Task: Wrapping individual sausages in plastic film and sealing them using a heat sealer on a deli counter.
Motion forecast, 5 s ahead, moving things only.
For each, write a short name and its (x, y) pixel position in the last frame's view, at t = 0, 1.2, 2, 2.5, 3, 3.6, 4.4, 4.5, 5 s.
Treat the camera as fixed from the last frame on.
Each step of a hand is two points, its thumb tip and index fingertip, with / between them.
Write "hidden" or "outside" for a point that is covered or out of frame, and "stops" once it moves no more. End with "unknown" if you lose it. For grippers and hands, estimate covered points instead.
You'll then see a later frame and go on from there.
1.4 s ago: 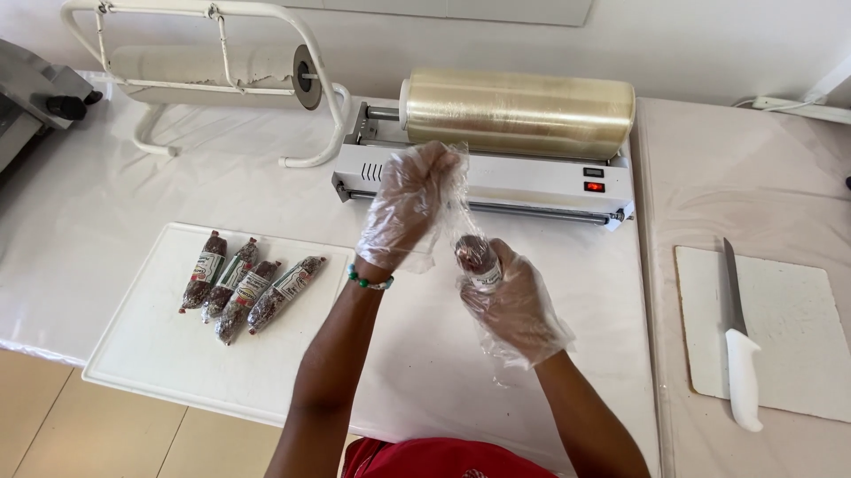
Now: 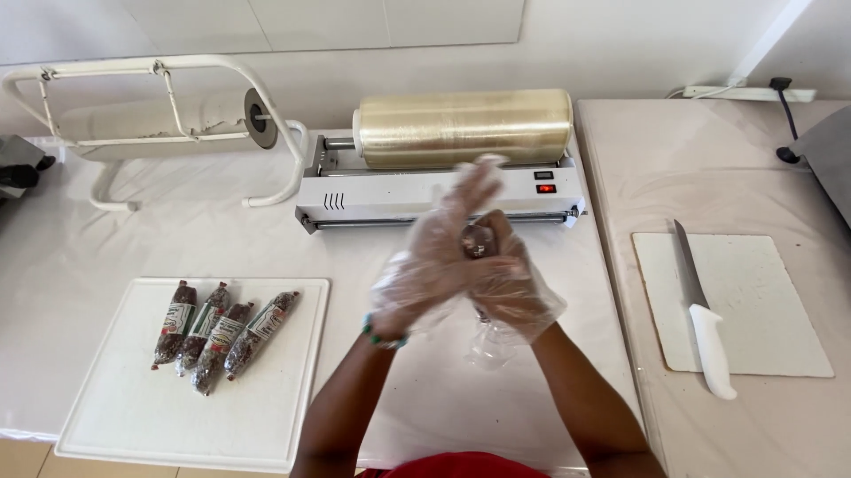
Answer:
film-wrapped labelled sausage: (479, 255) (470, 261) (481, 292) (517, 249) (463, 271) (452, 268) (450, 296) (438, 286) (353, 330)
left hand: (513, 268)/(486, 157) (438, 287)/(431, 263) (512, 234)/(505, 249) (534, 325)/(528, 326) (488, 223)/(485, 197) (477, 248)/(475, 241) (465, 299)/(468, 290) (457, 306)/(454, 314) (388, 359)/(374, 362)
right hand: (441, 270)/(471, 234) (434, 286)/(439, 271) (467, 282)/(490, 277) (471, 264)/(496, 213) (422, 304)/(492, 197) (450, 305)/(447, 296) (427, 247)/(407, 258) (404, 259)/(405, 262) (318, 300)/(328, 296)

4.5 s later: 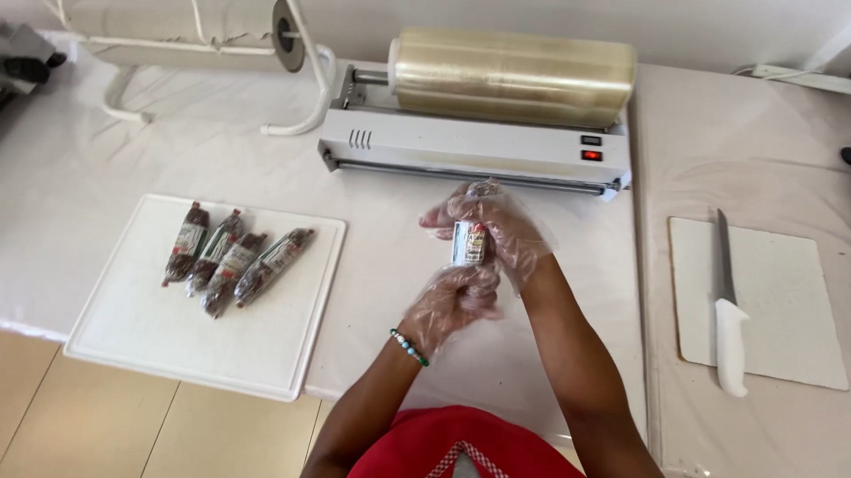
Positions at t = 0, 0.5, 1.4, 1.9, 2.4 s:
film-wrapped labelled sausage: (471, 244) (375, 277) (163, 233) (160, 247) (156, 262)
film-wrapped labelled sausage: (214, 251) (214, 251) (214, 251) (192, 227) (190, 251)
film-wrapped labelled sausage: (233, 274) (233, 274) (233, 274) (227, 277) (193, 279)
film-wrapped labelled sausage: (274, 266) (274, 266) (300, 266) (278, 248) (229, 249)
left hand: (486, 268)/(481, 276) (406, 311)/(391, 312) (179, 234)/(184, 223) (195, 240)/(182, 199) (128, 248)/(204, 260)
right hand: (440, 211)/(439, 214) (344, 242)/(354, 240) (280, 252)/(319, 248) (233, 259)/(270, 254) (229, 302)/(203, 274)

